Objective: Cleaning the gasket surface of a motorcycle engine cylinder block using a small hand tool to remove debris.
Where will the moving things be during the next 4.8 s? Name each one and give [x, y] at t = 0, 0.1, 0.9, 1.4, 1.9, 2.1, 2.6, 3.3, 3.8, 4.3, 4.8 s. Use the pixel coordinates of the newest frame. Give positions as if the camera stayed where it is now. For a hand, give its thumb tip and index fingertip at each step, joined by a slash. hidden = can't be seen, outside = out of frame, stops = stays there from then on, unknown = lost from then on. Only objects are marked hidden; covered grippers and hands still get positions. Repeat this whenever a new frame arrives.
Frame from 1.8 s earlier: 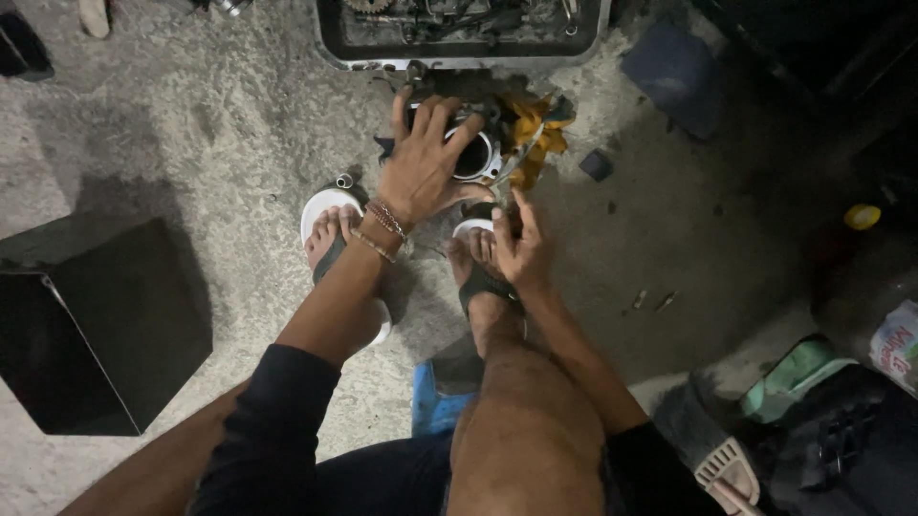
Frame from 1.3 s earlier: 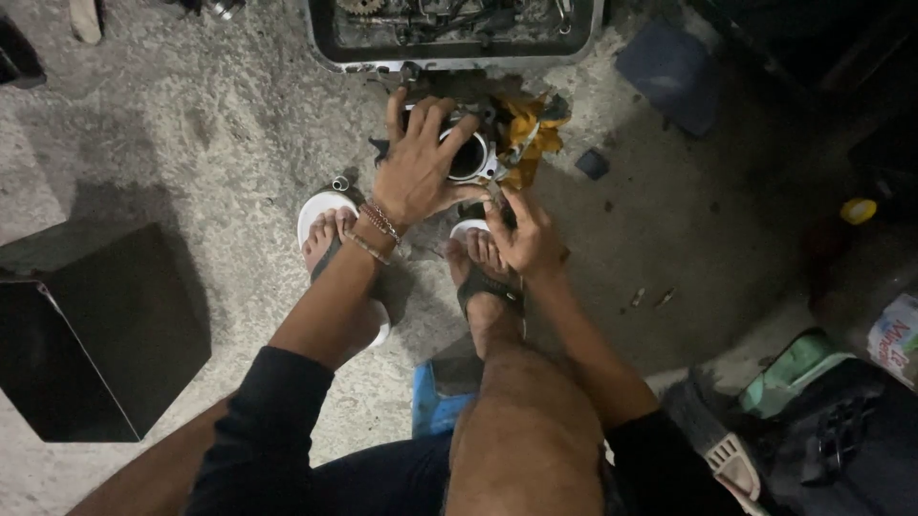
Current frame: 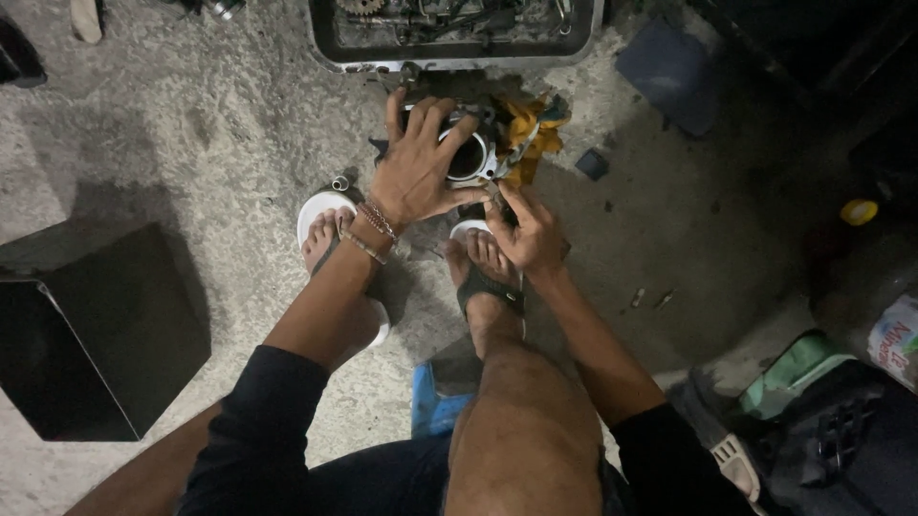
motorcycle engine cylinder block: [446, 146] [446, 146] [447, 147] [448, 144] [446, 157] [442, 178] stops
blue and yellow utility knife: [511, 215] [511, 215] [510, 216] [521, 209] [522, 212] [526, 217] [543, 230] stops
left hand: [496, 203]/[473, 120] [495, 204]/[472, 120] [492, 198]/[470, 119] [495, 191]/[471, 116] [478, 196]/[453, 113] [474, 213]/[434, 137] stops
right hand: [488, 207]/[499, 182] [488, 208]/[499, 180] [486, 207]/[498, 181] [506, 199]/[514, 177] [500, 197]/[510, 172] [498, 204]/[514, 166] [487, 208]/[494, 177] stops

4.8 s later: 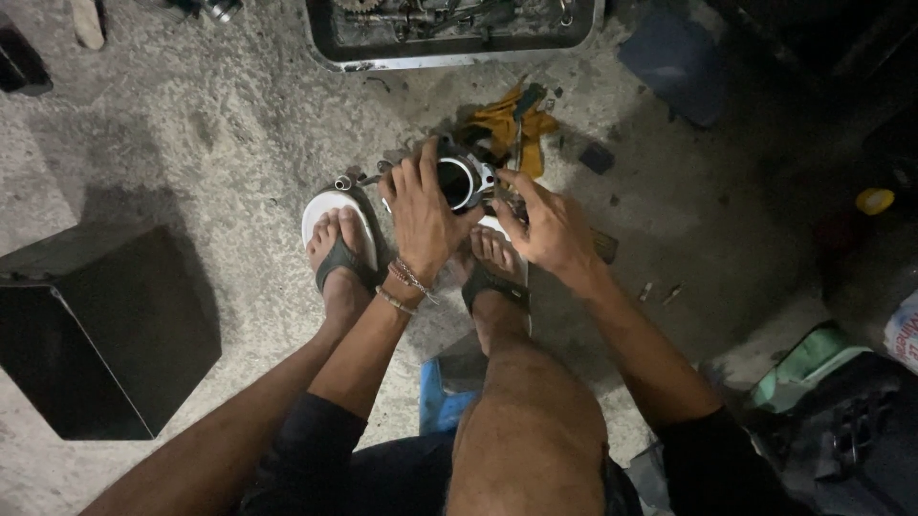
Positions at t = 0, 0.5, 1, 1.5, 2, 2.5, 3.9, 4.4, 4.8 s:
left hand: [474, 213]/[432, 141] [475, 214]/[432, 142] [475, 216]/[432, 142] [476, 213]/[433, 143] [476, 214]/[432, 143] [476, 212]/[434, 141] [488, 207]/[463, 128] [485, 201]/[462, 146] [488, 196]/[461, 145]

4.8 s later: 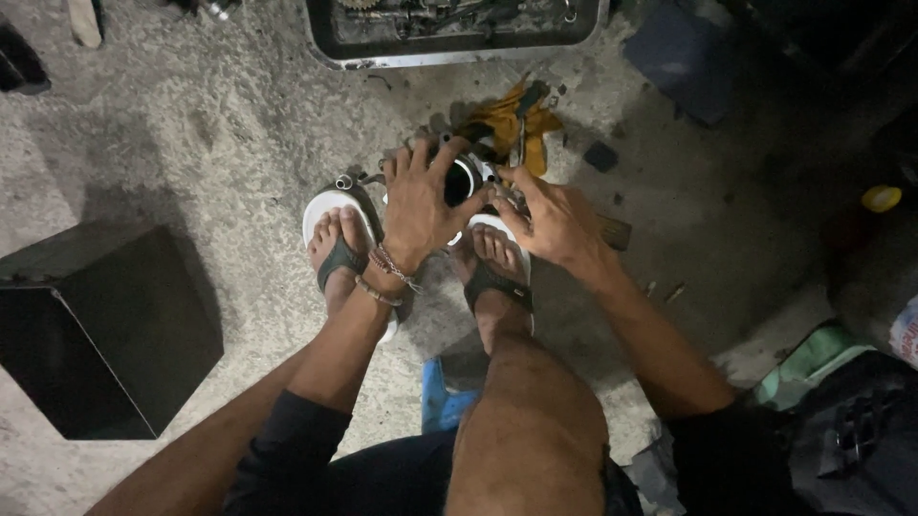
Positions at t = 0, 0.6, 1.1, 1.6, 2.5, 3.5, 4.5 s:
blue and yellow utility knife: [561, 215] [562, 211] [566, 206] [574, 167] [565, 171] stops
left hand: [491, 195]/[463, 143] [491, 192]/[463, 146] [490, 192]/[463, 147] [491, 189]/[461, 142] [491, 192]/[461, 145] [477, 206]/[438, 119] [487, 189]/[448, 127]
right hand: [497, 203]/[496, 177] [496, 201]/[498, 178] [498, 197]/[506, 183] [542, 168]/[557, 152] [494, 149]/[486, 150] [483, 156]/[479, 162] [477, 162]/[468, 164]

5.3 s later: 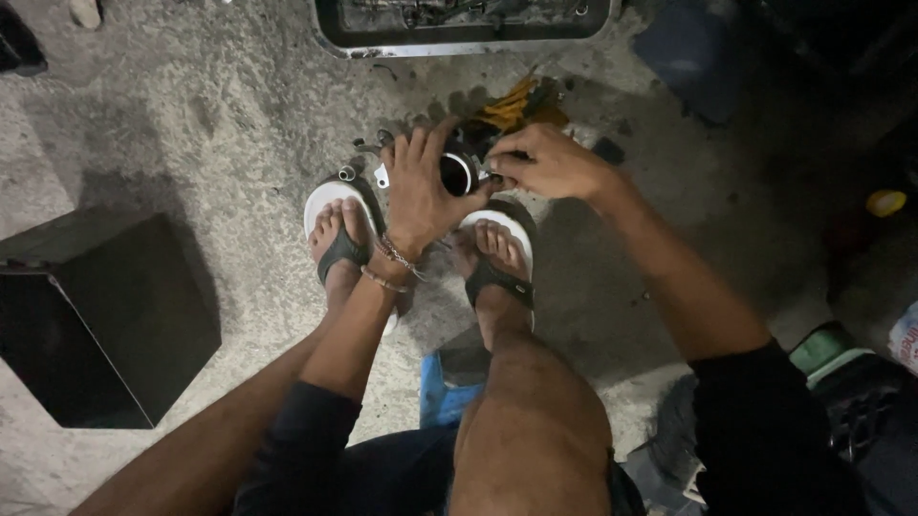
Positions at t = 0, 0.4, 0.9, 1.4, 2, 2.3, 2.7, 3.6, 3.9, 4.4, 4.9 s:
blue and yellow utility knife: [545, 168] [550, 168] [565, 180] [564, 181] [558, 194] [549, 220] [555, 197] [562, 200] [552, 198] stops
right hand: [493, 155]/[488, 171] [502, 150]/[492, 140] [499, 162]/[493, 160] [497, 164]/[496, 167] [499, 169]/[497, 175] [497, 172]/[495, 170] [507, 166]/[512, 150] [503, 181]/[501, 180] [510, 174]/[504, 175] [505, 180]/[502, 170] [502, 183]/[503, 182]

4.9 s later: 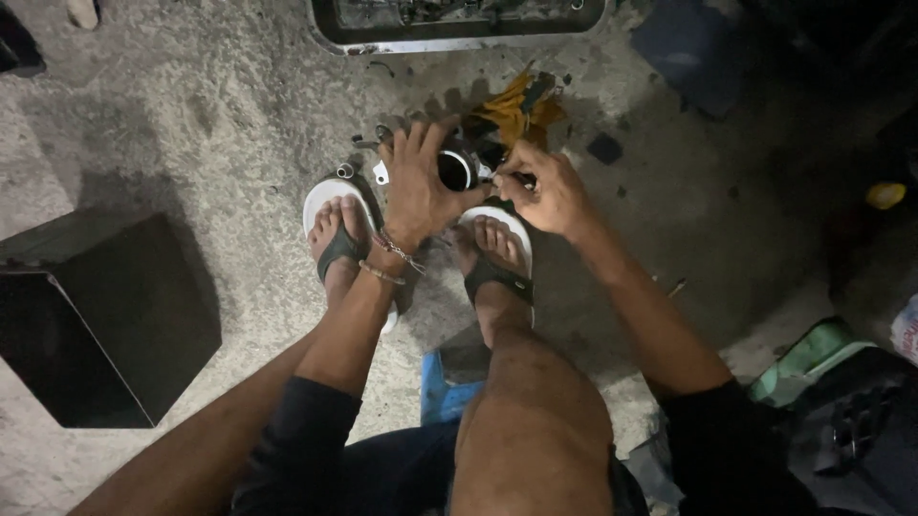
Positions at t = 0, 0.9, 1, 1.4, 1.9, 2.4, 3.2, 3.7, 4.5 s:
motorcycle engine cylinder block: [438, 171] [435, 171] [436, 171] [436, 172] [436, 172] [445, 186] [424, 247] stops
blue and yellow utility knife: [551, 196] [559, 192] [560, 189] [560, 192] [559, 192] [567, 213] [598, 218] [610, 253] hidden
left hand: [483, 198]/[457, 123] [485, 200]/[454, 117] [486, 199]/[453, 117] [483, 200]/[455, 119] [491, 198]/[449, 132] [496, 216]/[454, 140] [439, 139]/[400, 67] outside outside
right hand: [499, 178]/[500, 177] [504, 171]/[504, 162] [501, 172]/[500, 163] [499, 178]/[499, 170] [499, 179]/[501, 172] [508, 194]/[510, 188] [580, 128]/[580, 120] [539, 175]/[568, 138] unknown

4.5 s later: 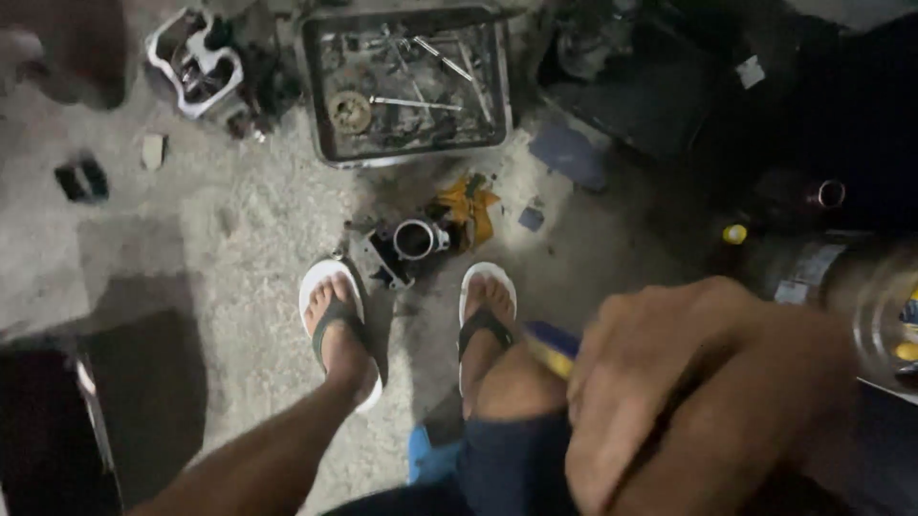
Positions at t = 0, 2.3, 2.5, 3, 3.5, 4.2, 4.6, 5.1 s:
motorcycle engine cylinder block: [404, 247] [404, 247] [404, 247] [404, 247] [414, 219] [431, 198] stops
blue and yellow utility knife: [562, 348] [536, 298] [543, 349] [546, 280] [502, 259] [501, 239] [490, 234] [500, 237]
left hand: [450, 235]/[454, 236] [358, 306]/[327, 272] [354, 247]/[320, 199] [380, 157]/[355, 42] [431, 252]/[417, 172] [451, 231]/[433, 159] [446, 234]/[429, 162] [458, 231]/[429, 160]
right hand: outside [695, 316]/[727, 310] [609, 361]/[630, 361] [559, 222]/[556, 207] [497, 227]/[493, 223] [489, 222]/[496, 220] [477, 225]/[489, 213] [469, 225]/[482, 210]

